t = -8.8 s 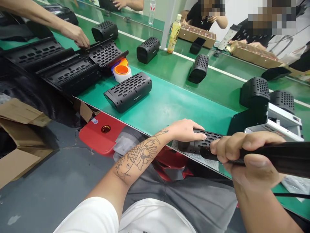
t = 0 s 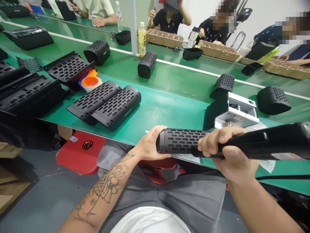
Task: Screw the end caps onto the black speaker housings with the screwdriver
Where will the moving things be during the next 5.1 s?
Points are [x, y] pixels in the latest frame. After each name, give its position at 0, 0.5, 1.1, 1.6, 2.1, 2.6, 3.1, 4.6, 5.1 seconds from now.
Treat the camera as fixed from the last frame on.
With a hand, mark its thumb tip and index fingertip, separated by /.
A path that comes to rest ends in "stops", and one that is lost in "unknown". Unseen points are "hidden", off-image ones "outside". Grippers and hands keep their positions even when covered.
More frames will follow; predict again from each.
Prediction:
black electric screwdriver: [254, 145] [282, 122] [226, 160] [205, 146] [241, 150] [298, 119] [295, 167] [278, 119] [267, 165]
black perforated speaker housing: [184, 142] [189, 141] [186, 141] [183, 142] [182, 140] [192, 158] [186, 140] stops
left hand: [169, 157]/[168, 128] [172, 156]/[168, 128] [175, 159]/[170, 128] [176, 158]/[171, 129] [175, 158]/[165, 131] [190, 173]/[211, 161] [187, 154]/[194, 128] [200, 149]/[190, 125] [185, 132]/[182, 125]
right hand: [233, 153]/[223, 144] [274, 107]/[270, 115] [235, 169]/[220, 148] [190, 152]/[190, 143] [205, 154]/[198, 145] [271, 109]/[274, 117] outside/[296, 153] [268, 108]/[271, 114] [286, 163]/[279, 150]

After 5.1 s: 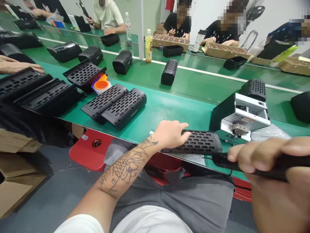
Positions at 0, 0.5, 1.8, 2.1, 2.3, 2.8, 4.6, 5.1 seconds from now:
black electric screwdriver: [271, 166] [243, 148] hidden hidden [213, 151] [204, 143] hidden hidden
black perforated speaker housing: [192, 142] [191, 143] [193, 143] [192, 143] [188, 143] [187, 144] [215, 83] [215, 83]
black perforated speaker housing: [169, 72] [169, 72] [169, 72] [169, 72] [169, 72] [169, 72] [188, 68] [190, 122]
left hand: [189, 133]/[186, 126] [192, 133]/[187, 134] [192, 132]/[187, 132] [193, 133]/[189, 132] [192, 133]/[189, 135] [191, 134]/[189, 136] [192, 81]/[178, 72] [169, 138]/[166, 114]
right hand: [290, 163]/[285, 151] [225, 146]/[230, 145] unknown

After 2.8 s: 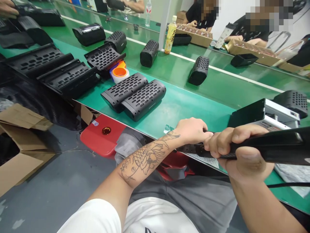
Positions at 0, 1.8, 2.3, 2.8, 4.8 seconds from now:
black electric screwdriver: [262, 147] hidden hidden outside hidden
black perforated speaker housing: [203, 144] [245, 85] stops
black perforated speaker housing: [199, 70] [214, 65] [219, 123] [218, 147] [219, 142]
left hand: [212, 134]/[207, 136] [213, 79]/[200, 68] [187, 136]/[185, 111] [176, 149]/[191, 130] [186, 155]/[192, 125]

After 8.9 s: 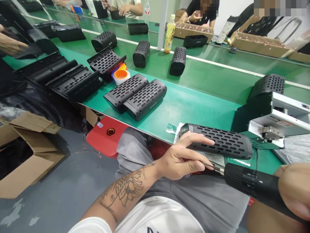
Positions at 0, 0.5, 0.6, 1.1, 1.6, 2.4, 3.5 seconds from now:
black electric screwdriver: hidden [257, 150] [250, 146] [236, 138] [269, 143] [271, 123] outside
black perforated speaker housing: [216, 141] [210, 139] [209, 138] [208, 139] [206, 139] [201, 138] [206, 136]
left hand: [210, 173]/[211, 173] [195, 155]/[200, 123] [195, 155]/[201, 124] [195, 154]/[202, 128] [195, 154]/[200, 127] [194, 151]/[195, 124] [208, 141]/[232, 137]

